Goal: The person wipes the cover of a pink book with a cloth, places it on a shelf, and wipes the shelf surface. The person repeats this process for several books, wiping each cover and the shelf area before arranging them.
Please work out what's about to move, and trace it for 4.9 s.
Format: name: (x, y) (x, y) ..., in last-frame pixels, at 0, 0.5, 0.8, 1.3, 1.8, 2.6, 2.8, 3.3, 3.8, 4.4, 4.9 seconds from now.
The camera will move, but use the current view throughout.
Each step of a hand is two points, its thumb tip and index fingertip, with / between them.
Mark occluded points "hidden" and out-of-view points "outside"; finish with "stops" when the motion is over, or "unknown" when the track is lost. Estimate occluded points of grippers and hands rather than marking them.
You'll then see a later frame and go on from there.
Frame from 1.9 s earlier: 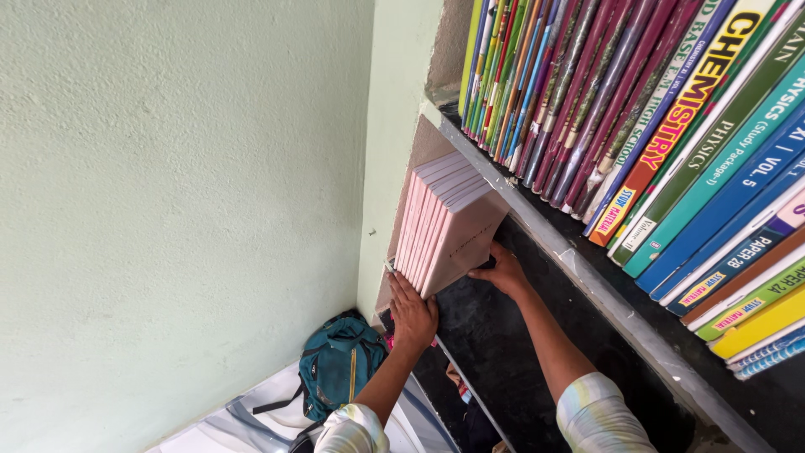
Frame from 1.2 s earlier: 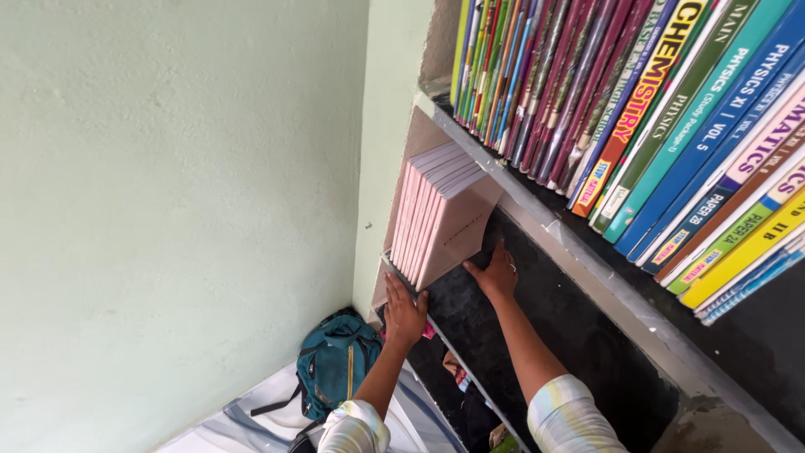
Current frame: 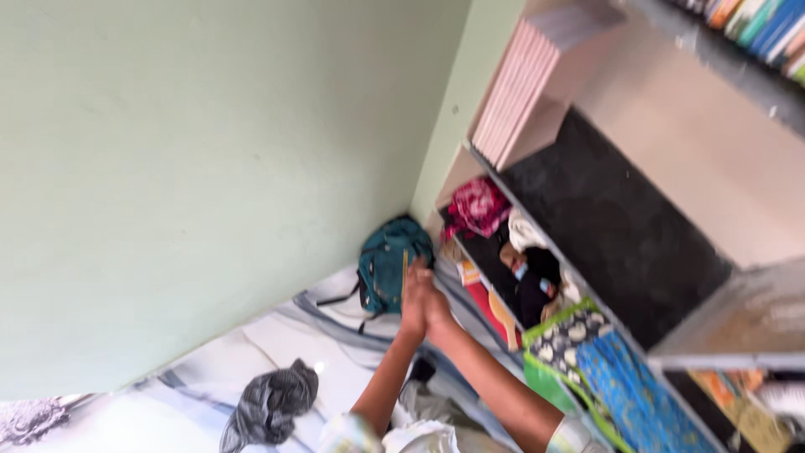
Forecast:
striped beige cloth: hidden hidden (506, 417) (506, 417) (506, 417) (436, 445) outside outside (477, 372) (492, 269) (473, 211)
left hand: (407, 270)/(406, 254) (386, 352)/(405, 344) (377, 385)/(393, 378) (437, 447)/(448, 439) outside outside outside outside (449, 348)/(431, 327) (453, 247)/(468, 243) (451, 221)/(456, 219)
right hand: (420, 278)/(414, 270) (440, 381)/(443, 356) outside outside outside outside/(452, 448) outside outside (509, 366)/(499, 356) (490, 231)/(479, 238) (498, 220)/(486, 216)

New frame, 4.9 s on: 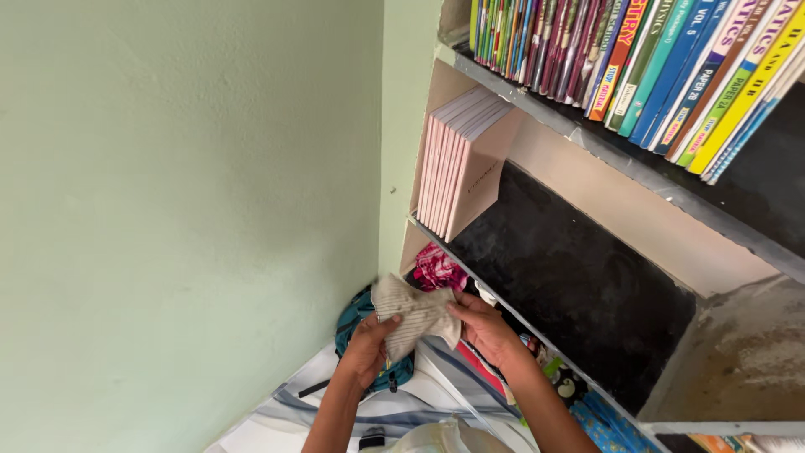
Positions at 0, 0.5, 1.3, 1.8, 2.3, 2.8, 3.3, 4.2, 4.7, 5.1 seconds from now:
striped beige cloth: (415, 315) (418, 312) (405, 304) (398, 309) (411, 297) (410, 309) (396, 294) (370, 305) (397, 270) (419, 248)
left hand: (399, 314)/(406, 308) (397, 307)/(397, 293) (386, 307)/(384, 280) (378, 288)/(375, 285) (379, 290)/(394, 285) (391, 293)/(415, 295) (382, 281)/(408, 283) (375, 290)/(391, 293) (377, 244)/(399, 248) (391, 231)/(416, 222)
right hand: (450, 304)/(438, 298) (446, 299)/(447, 282) (430, 304)/(431, 281) (435, 289)/(434, 284) (436, 279)/(435, 261) (419, 295)/(415, 277) (393, 315)/(387, 290) (392, 313)/(398, 295) (407, 282)/(407, 277) (437, 265)/(429, 259)

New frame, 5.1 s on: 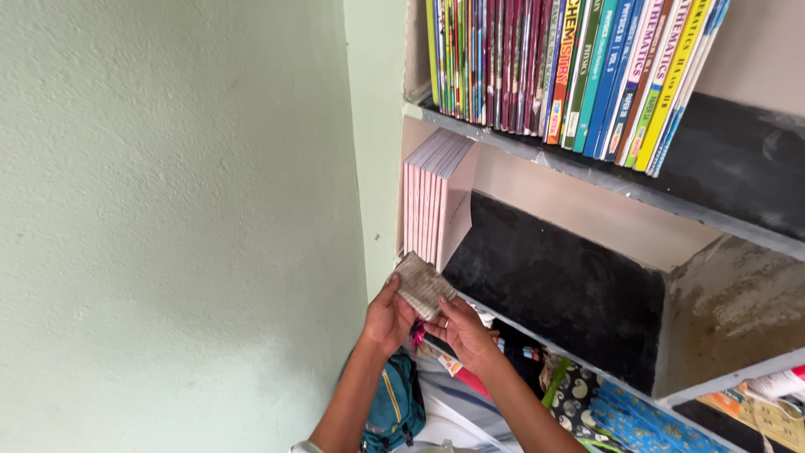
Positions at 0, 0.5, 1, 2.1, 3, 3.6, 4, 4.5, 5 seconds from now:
striped beige cloth: (424, 286) (447, 299) (447, 313) (454, 309) (467, 308) (481, 307) (507, 299) (745, 188) (674, 152)
left hand: (396, 276)/(416, 263) (415, 298)/(423, 275) (445, 310)/(449, 303) (446, 312)/(448, 290) (463, 315)/(464, 304) (479, 332)/(484, 305) (491, 303)/(485, 278) (583, 204)/(585, 184) (651, 166)/(645, 137)
right hand: (444, 298)/(434, 294) (463, 294)/(458, 289) (476, 278)/(456, 281) (468, 311)/(463, 299) (481, 302)/(479, 295) (491, 304)/(482, 306) (514, 296)/(509, 292) (741, 191)/(751, 175) (673, 155)/(681, 141)

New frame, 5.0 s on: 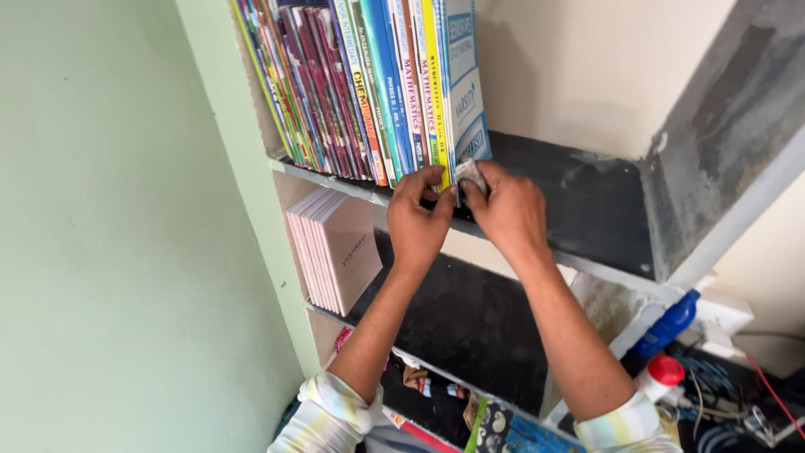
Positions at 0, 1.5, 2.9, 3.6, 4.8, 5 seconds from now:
striped beige cloth: (469, 177) (478, 186) (534, 115) (487, 116) outside outside
blue and white English study book: (465, 88) (480, 86) (505, 110) (473, 118) (463, 141) (463, 141)
left hand: (451, 191)/(440, 168) (472, 131)/(457, 129) (471, 151)/(459, 143) (482, 162)/(442, 110) (396, 156)/(359, 119) (395, 156)/(360, 121)
right hand: (467, 181)/(474, 169) (472, 196)/(473, 176) (545, 103)/(535, 103) (492, 100)/(485, 100) outside outside

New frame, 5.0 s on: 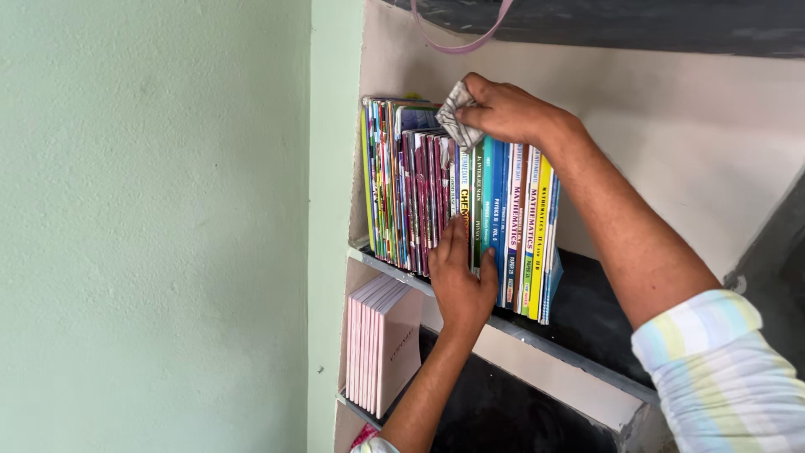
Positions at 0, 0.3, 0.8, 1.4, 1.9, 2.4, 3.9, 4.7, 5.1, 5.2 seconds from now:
striped beige cloth: (459, 116) (472, 125) (481, 128) (475, 129) (480, 129) (476, 128) hidden hidden (294, 242) (262, 280)
maroon school notebook: hidden hidden hidden (412, 182) (412, 182) (413, 197) (381, 199) (334, 232) (333, 319) (329, 315)
left hand: (485, 250)/(457, 216) (469, 246)/(460, 218) (434, 227)/(401, 203) (451, 225)/(405, 206) (420, 215)/(407, 200) (410, 211)/(409, 195) (379, 199)/(370, 184) (313, 244)/(307, 235) (296, 315)/(286, 295) (292, 322)/(284, 303)
right hand: (458, 113)/(466, 108) (472, 121)/(473, 121) (478, 126)/(483, 126) (477, 127)/(480, 128) (479, 127)/(481, 127) (478, 127)/(477, 127) (412, 206)/(387, 185) (399, 208)/(385, 179) (320, 234)/(281, 218) (288, 271)/(245, 259)

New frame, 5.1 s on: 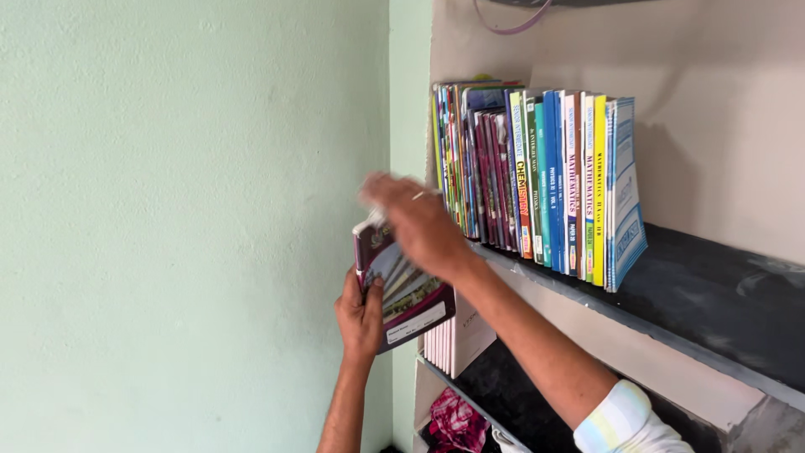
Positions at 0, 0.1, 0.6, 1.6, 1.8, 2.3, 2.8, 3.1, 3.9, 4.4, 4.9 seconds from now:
striped beige cloth: (375, 214) (348, 243) (397, 269) (491, 376) (474, 402) (465, 394) (428, 418) (371, 369) (391, 393) (439, 395) (604, 422)
maroon school notebook: (405, 287) (402, 283) (377, 336) (359, 371) (371, 406) (311, 409) (310, 424) (314, 426) (291, 415) (383, 387) (561, 382)
left hand: (375, 281)/(368, 263) (371, 286)/(366, 269) (344, 334)/(341, 321) (312, 395)/(315, 382) (324, 430)/(325, 417) (266, 448)/(266, 438) (260, 430)/(269, 414) (266, 425)/(276, 410) (246, 422)/(254, 411) (350, 376)/(360, 373) (500, 389)/(501, 369)
right hand: (397, 209)/(366, 193) (368, 237)/(336, 225) (415, 276)/(385, 256) (482, 383)/(470, 376) (463, 412)/(454, 404) (452, 384)/(453, 384) (414, 417)/(412, 417) (354, 368)/(352, 363) (385, 403)/(378, 387) (419, 411)/(423, 382) (580, 410)/(587, 397)

